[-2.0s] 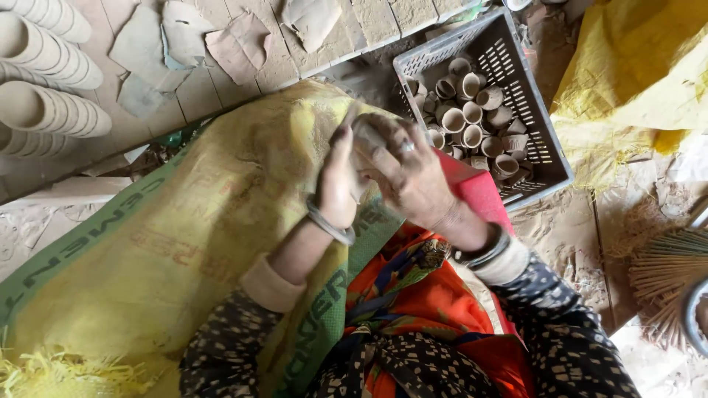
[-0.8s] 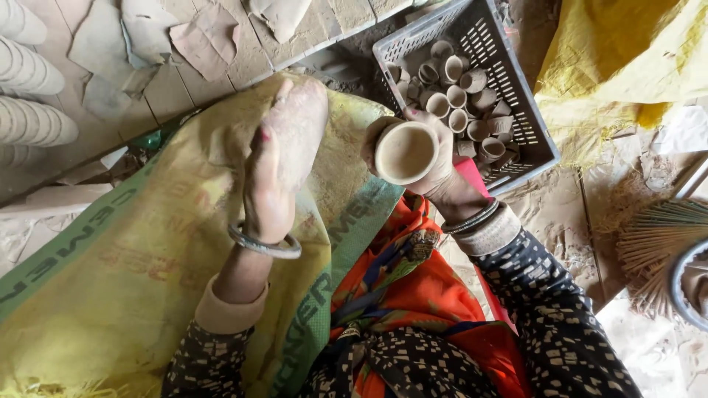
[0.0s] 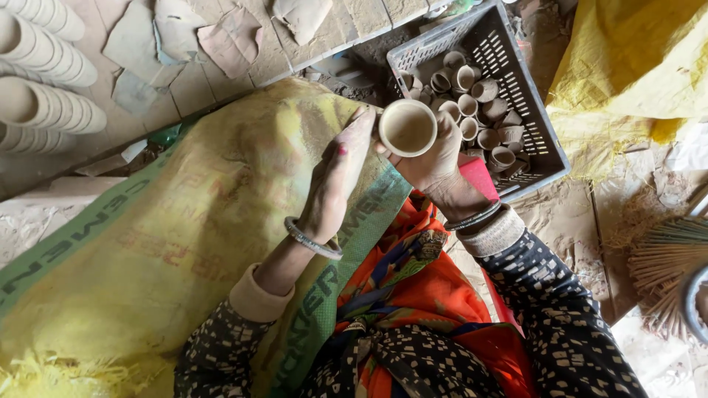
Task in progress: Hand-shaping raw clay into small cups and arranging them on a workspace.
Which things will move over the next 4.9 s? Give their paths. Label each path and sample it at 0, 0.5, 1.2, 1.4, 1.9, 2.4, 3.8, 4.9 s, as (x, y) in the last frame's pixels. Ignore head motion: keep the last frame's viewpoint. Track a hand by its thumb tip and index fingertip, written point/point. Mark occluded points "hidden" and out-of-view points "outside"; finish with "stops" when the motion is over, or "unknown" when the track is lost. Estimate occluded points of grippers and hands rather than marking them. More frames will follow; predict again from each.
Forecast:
small ribbed clay cup: (407, 128) (406, 129) (429, 149) (409, 156) (400, 151) (364, 149) (404, 146) (397, 150)
dusty sandpaper piece: (356, 144) (367, 141) (363, 140) (361, 139) (359, 139) (345, 129) hidden hidden
left hand: (344, 144)/(362, 116) (371, 146)/(378, 109) (387, 133)/(360, 93) (376, 124)/(360, 87) (341, 127)/(352, 95) (323, 111)/(342, 104) (396, 156)/(384, 101) (374, 166)/(364, 119)
right hand: (436, 108)/(393, 106) (426, 115)/(409, 103) (437, 135)/(414, 127) (421, 133)/(408, 130) (408, 134)/(381, 129) (384, 171)/(375, 120) (382, 171)/(374, 162) (394, 167)/(391, 164)

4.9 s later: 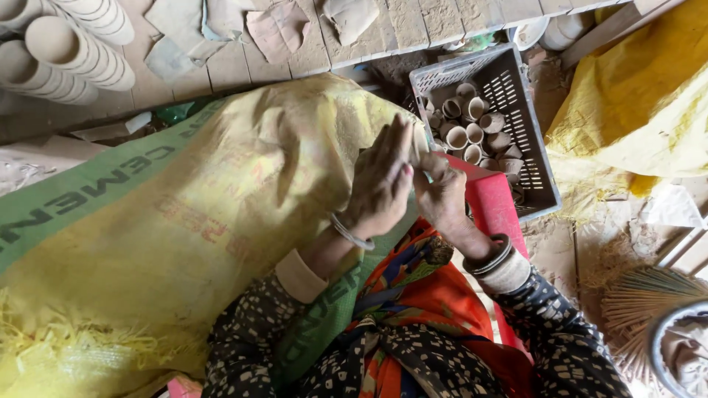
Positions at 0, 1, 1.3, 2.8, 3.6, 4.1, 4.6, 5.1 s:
small ribbed clay cup: (418, 155) (405, 154) (402, 156) (422, 160) (449, 183) (438, 186) (429, 199) (399, 177)
dusty sandpaper piece: hidden hidden hidden (370, 166) hidden hidden (397, 161) (380, 152)
left hand: (404, 164)/(399, 118) (389, 154)/(380, 119) (380, 146)/(380, 118) (410, 181)/(404, 146) (439, 221)/(441, 163) (430, 193)/(427, 145) (386, 153)/(390, 121) (361, 158)/(385, 129)
right hand: (413, 172)/(410, 168) (409, 176)/(410, 174) (409, 176)/(411, 171) (419, 176)/(420, 173) (506, 156)/(452, 169) (478, 161)/(436, 184) (487, 152)/(451, 180) (408, 189)/(404, 172)

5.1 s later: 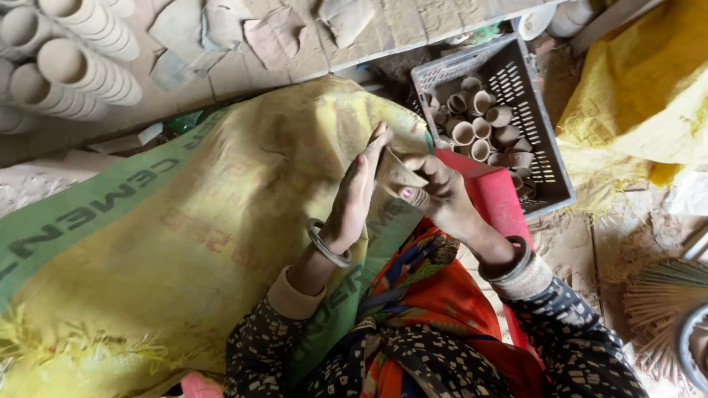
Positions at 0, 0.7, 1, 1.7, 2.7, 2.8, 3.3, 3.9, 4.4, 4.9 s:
small ribbed clay cup: (398, 175) (396, 188) (405, 189) hidden (379, 199) (382, 190) (377, 196) (372, 203) (411, 159) (389, 174)
dusty sandpaper piece: (378, 149) hidden hidden (357, 177) (380, 162) (373, 157) (368, 158) (362, 158) (377, 165) (371, 159)
left hand: (359, 157)/(383, 126) (383, 168)/(380, 124) (393, 178)/(393, 132) (415, 193)/(410, 147) (354, 152)/(374, 121) (344, 149)/(371, 119) (410, 192)/(402, 150) (341, 151)/(357, 120) (365, 196)/(368, 138) (367, 158)/(351, 122)
right hand: (408, 186)/(404, 170) (394, 203)/(386, 193) (402, 204)/(395, 193) (406, 203)/(401, 197) (395, 217)/(389, 205) (394, 216)/(387, 203) (409, 213)/(408, 202) (391, 226)/(378, 212) (421, 181)/(414, 157) (395, 201)/(398, 193)

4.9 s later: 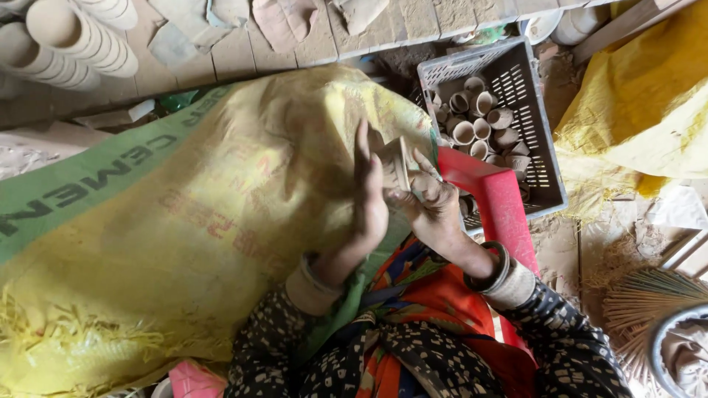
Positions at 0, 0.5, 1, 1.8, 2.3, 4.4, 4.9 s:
small ribbed clay cup: (393, 168) (407, 161) (367, 124) (147, 10) outside outside outside
dusty sandpaper piece: (375, 153) (338, 158) (255, 151) (138, 141) (147, 151) hidden (114, 128)
left hand: (371, 150)/(356, 114) (305, 137)/(319, 106) (166, 11)/(207, 4) (95, 114)/(134, 107) (118, 133)/(161, 127) unknown
right hand: (397, 196)/(400, 188) (439, 155)/(425, 149) (389, 161)/(381, 156) (248, 59)/(221, 50) (165, 35)/(128, 20) (360, 113)/(356, 118) (349, 119)/(346, 127)

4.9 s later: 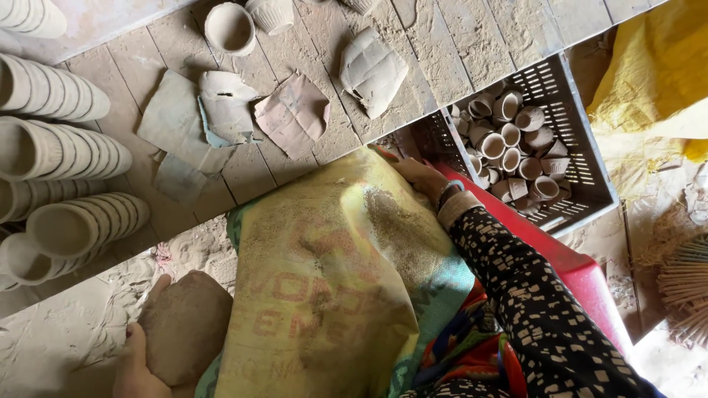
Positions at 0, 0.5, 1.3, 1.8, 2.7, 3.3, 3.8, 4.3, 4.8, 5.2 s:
dusty sandpaper piece: (186, 327) (196, 320) (196, 311) (196, 309) (181, 317) (196, 310) (203, 316) (201, 314) stops
small ribbed clay cup: (361, 4) (361, 4) outside (385, 58) (487, 125) hidden hidden hidden hidden hidden
small ribbed clay cup: (271, 13) (271, 13) (271, 13) (271, 13) (271, 13) (271, 13) (271, 13) (266, 3) (314, 31) (369, 51)
left hand: (128, 320)/(161, 288) (161, 331)/(167, 299) (147, 299)/(177, 269) (142, 301)/(173, 270) (118, 313)/(149, 268) (137, 306)/(168, 263) (155, 312)/(183, 278) (156, 308)/(183, 280) (154, 301)/(180, 273) (145, 305)/(176, 269)
right hand: (383, 166)/(378, 169) (440, 142)/(451, 134) outside (368, 85)/(396, 18) (507, 117)/(434, 117) (573, 106)/(540, 90) (301, 47)/(301, 25) (271, 26)/outside (320, 65)/(322, 49) (400, 64)/(368, 61)

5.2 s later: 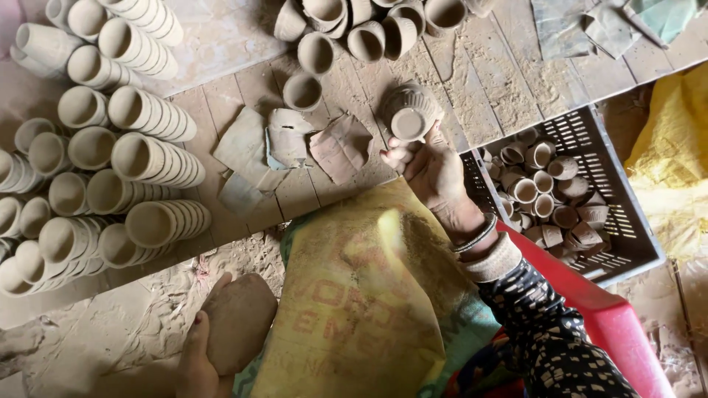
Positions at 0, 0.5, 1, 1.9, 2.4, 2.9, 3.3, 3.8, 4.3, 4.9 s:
dusty sandpaper piece: (239, 323) (230, 327) (223, 324) (83, 352) (341, 311) (377, 230) hidden hidden hidden hidden
small ribbed clay cup: (410, 113) (428, 143) (419, 157) (457, 205) (423, 247) (408, 259) (422, 258) (423, 265) (413, 282) (420, 275)
left hand: (199, 310)/(226, 283) (185, 313)/(214, 283) (179, 308)/(206, 281) (61, 347)/(78, 297) (351, 355)/(359, 271) (377, 236)/(371, 197) (389, 277)/(364, 234) (419, 261)/(400, 231) (396, 249)/(380, 213) (353, 251)/(341, 211)
right hand: (436, 125)/(408, 121) (442, 137)/(410, 133) (452, 140)/(411, 141) (503, 174)/(439, 188) (455, 232)/(414, 224) (438, 265)/(412, 248) (429, 272)/(420, 259) (431, 282)/(427, 279) (427, 291)/(428, 296) (448, 285)/(430, 261)

